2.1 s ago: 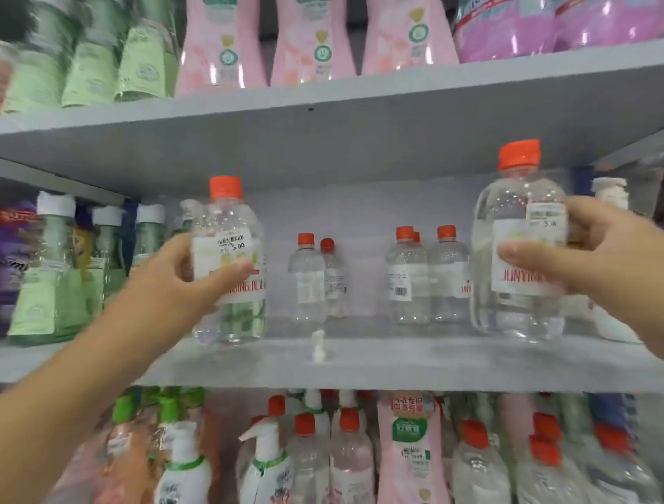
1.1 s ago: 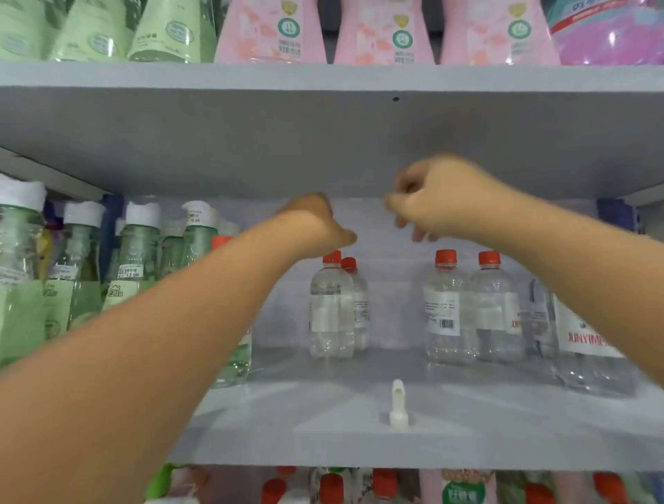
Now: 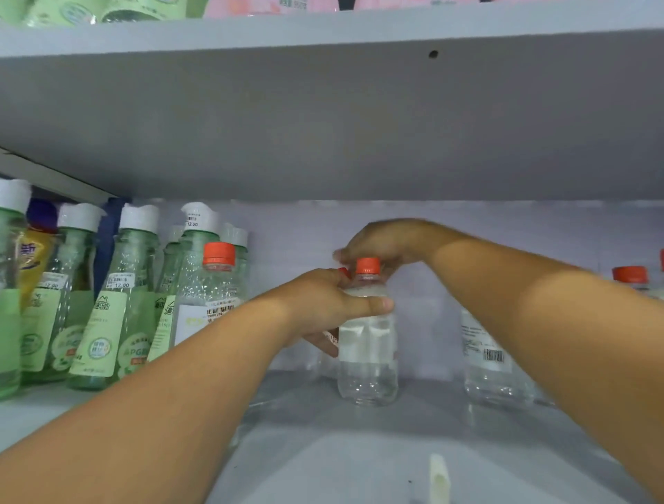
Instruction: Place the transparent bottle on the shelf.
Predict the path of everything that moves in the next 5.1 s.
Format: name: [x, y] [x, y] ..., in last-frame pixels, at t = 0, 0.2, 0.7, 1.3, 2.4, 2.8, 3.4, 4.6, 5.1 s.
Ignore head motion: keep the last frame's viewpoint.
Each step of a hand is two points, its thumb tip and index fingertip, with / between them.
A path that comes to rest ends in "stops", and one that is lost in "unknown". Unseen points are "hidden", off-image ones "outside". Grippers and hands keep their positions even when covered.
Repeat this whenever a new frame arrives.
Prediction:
clear bottle with red cap: [339, 329] [331, 329] [343, 327] [322, 327] stops
clear bottle with red cap: [367, 335] [371, 332] [408, 333] [372, 328] [381, 330] stops
clear bottle with red cap: [496, 353] [496, 353] [496, 353] [496, 353] [496, 353] [472, 334] [431, 330] stops
clear bottle with red cap: [498, 313] [498, 313] [498, 313] [498, 313] [498, 313] [498, 313] [498, 313] [498, 313] [493, 331]
left hand: [399, 304]/[376, 295] [363, 222]/[353, 250] [366, 297]/[343, 284] [344, 298]/[321, 276] [358, 296]/[336, 275] [357, 298]/[332, 269] [354, 297]/[333, 269] [357, 300]/[331, 295] [358, 300]/[334, 302]
right hand: [334, 262]/[347, 272] [348, 246]/[357, 262] [403, 280]/[405, 281] [355, 279]/[377, 283] [450, 254]/[475, 254] [452, 272]/[466, 277] [414, 276]/[433, 285] [409, 276]/[433, 282] [476, 272]/[492, 269]

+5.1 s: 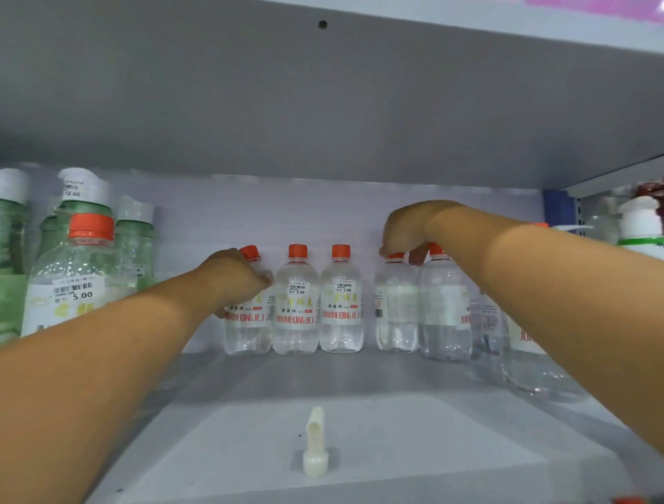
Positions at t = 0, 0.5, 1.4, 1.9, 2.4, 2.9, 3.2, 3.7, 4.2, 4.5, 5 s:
clear bottle with red cap: [539, 338] [539, 338] [539, 338] [525, 313] [354, 315] [263, 316] stops
clear bottle with red cap: [248, 304] [248, 305] [247, 305] [263, 312] stops
clear bottle with red cap: [397, 301] [385, 301] [386, 301] [387, 302] [387, 302] [387, 302] [387, 302] [429, 300] stops
clear bottle with red cap: [490, 317] [490, 317] [490, 317] [490, 317] [490, 317] [490, 317] [513, 308] [488, 302] [473, 301] [469, 300] [466, 301]
left hand: [276, 277]/[252, 281] [274, 276]/[252, 284] [272, 277]/[249, 281] [355, 232]/[343, 224] [404, 305]/[384, 276] [371, 243]/[341, 202] [485, 277]/[442, 254] [437, 290]/[431, 247] [451, 275]/[433, 245] [447, 272]/[430, 241] [446, 275]/[429, 246]
right hand: [387, 249]/[401, 247] [364, 254]/[387, 254] [371, 258]/[388, 257] [500, 262]/[535, 260] [406, 218]/[409, 245] [476, 221]/[485, 228] [479, 268]/[494, 257] [482, 264]/[480, 267] [457, 281]/[467, 277] [452, 277]/[464, 280] [456, 274]/[459, 278]

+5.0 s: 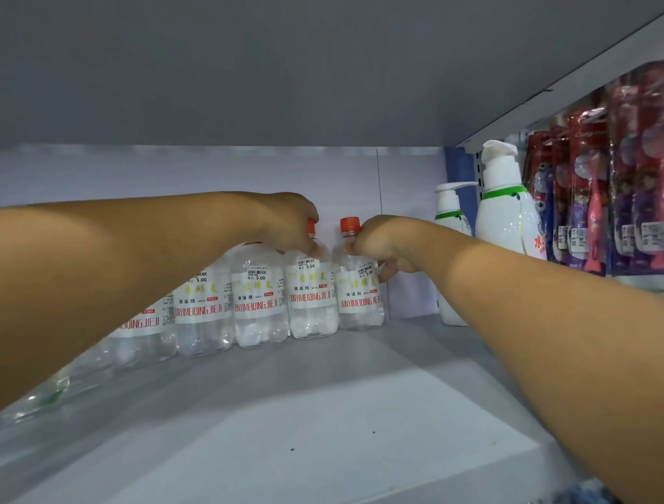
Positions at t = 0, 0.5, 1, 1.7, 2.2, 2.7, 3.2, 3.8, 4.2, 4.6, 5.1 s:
clear bottle with red cap: outside outside outside outside outside outside [5, 326] [7, 324] [12, 325] [14, 320] [71, 314]
clear bottle with red cap: [311, 283] [311, 283] [239, 289] stops
left hand: [327, 250]/[316, 219] [326, 250]/[317, 217] [188, 178]/[182, 161] [80, 230]/[54, 229] [71, 233]/[54, 234] [72, 233]/[50, 232] [73, 234]/[45, 231] [70, 234]/[48, 232] [50, 200]/[47, 212] outside outside
right hand: [342, 248]/[353, 253] [346, 252]/[352, 255] [337, 244]/[361, 222] [295, 228]/[309, 224] [299, 229]/[306, 221] [302, 220]/[301, 215] [339, 234]/[363, 233] [288, 214]/[314, 221] [297, 227]/[312, 215] [37, 188]/[95, 197] [6, 283]/[65, 234]

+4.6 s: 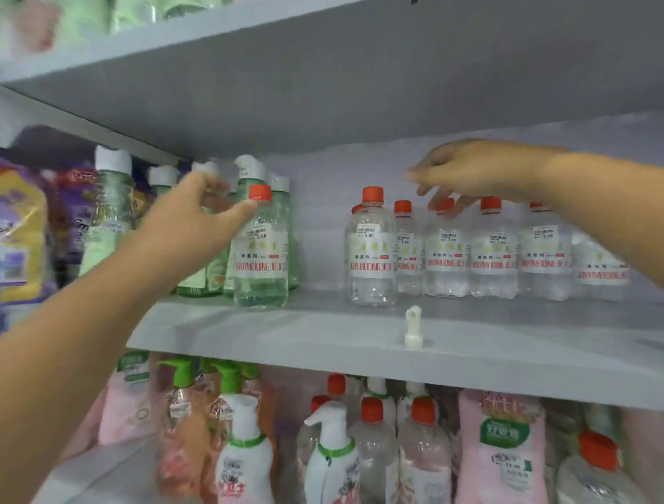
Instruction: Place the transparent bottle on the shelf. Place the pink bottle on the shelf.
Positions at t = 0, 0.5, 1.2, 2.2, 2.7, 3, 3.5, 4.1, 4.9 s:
clear bottle with red cap: [260, 251] [315, 253] [356, 253] [359, 253] [360, 254] [356, 254] [356, 247] stops
clear bottle with red cap: [372, 250] [396, 251] [405, 252] [402, 252] stops
white pump bottle with green collar: outside outside outside outside outside outside outside [643, 242] [598, 293]
left hand: [261, 197]/[235, 185] [329, 258]/[310, 220] [351, 265]/[348, 217] [363, 269]/[349, 244] [362, 271]/[348, 255] [380, 205]/[357, 203] outside outside/[641, 219] outside/[581, 250]
right hand: [403, 173]/[411, 178] [379, 228]/[387, 202] [395, 242]/[401, 218] [391, 236]/[395, 235] [388, 269]/[393, 255] [549, 167]/[561, 145] outside outside outside

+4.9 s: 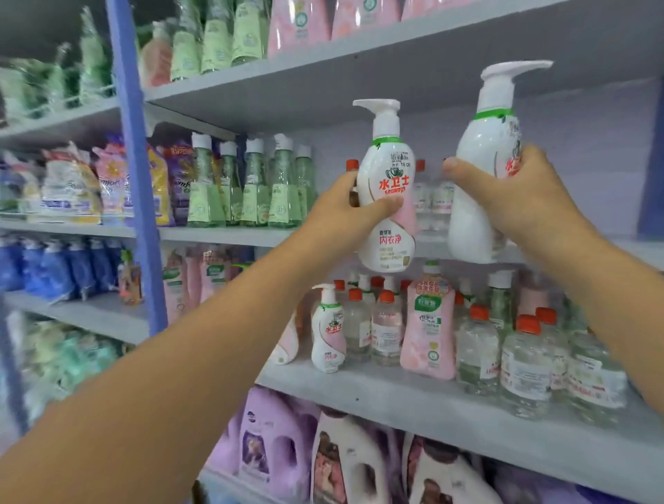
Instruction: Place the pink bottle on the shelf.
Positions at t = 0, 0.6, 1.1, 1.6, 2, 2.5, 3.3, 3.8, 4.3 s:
white pump bottle with green collar: [386, 197] [233, 329] [271, 326] [290, 339] [300, 338] [298, 327] [299, 338] stops
white pump bottle with green collar: [486, 175] [327, 335] [362, 335] [362, 341] [364, 335] [363, 330] stops
pink pump bottle: [430, 324] [430, 324] [430, 324] [430, 324] [430, 324] [430, 324] [426, 345] [393, 347] [397, 349]
clear bottle with red cap: [526, 369] [526, 369] [526, 369] [526, 369] [526, 369] [526, 369] [526, 369] [512, 366] [438, 347]
left hand: [399, 197]/[383, 183] [223, 333]/[221, 307] [267, 329]/[265, 307] [287, 344]/[280, 320] [299, 342]/[291, 324] [299, 341]/[283, 337] [420, 340]/[407, 311] [401, 342]/[386, 312] [409, 347]/[399, 325]
right hand: [446, 155]/[487, 155] [310, 321]/[347, 309] [350, 328]/[381, 310] [352, 340]/[381, 319] [351, 350]/[383, 334] [420, 331]/[436, 321] [400, 311]/[413, 293] [483, 367]/[509, 356] [438, 359]/[443, 344]

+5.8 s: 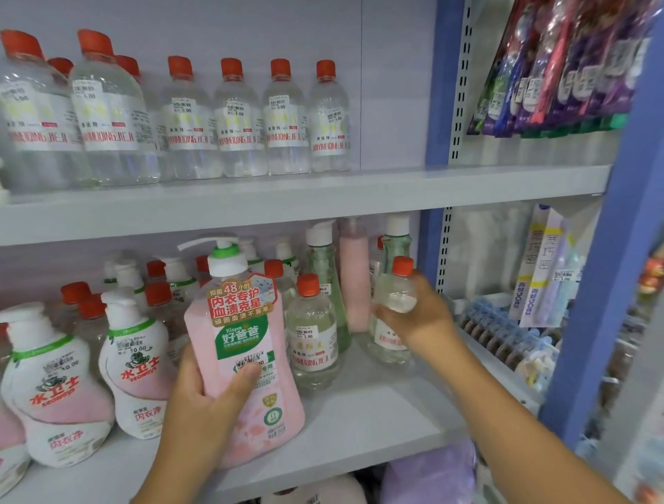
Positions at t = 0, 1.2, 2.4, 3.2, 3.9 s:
pink pump bottle: [245, 358] [248, 361] [251, 354] outside hidden
pink pump bottle: [355, 275] [355, 275] [395, 324] [271, 418] hidden
clear bottle with red cap: [394, 312] [419, 297] [419, 297] hidden hidden
green bottle with white cap: [395, 251] [415, 283] [417, 238] hidden hidden
left hand: [256, 367]/[235, 339] [257, 369]/[236, 341] [260, 369]/[240, 345] outside unknown
right hand: [376, 305]/[395, 280] [405, 241]/[425, 226] [383, 306]/[392, 274] outside/[248, 426] unknown

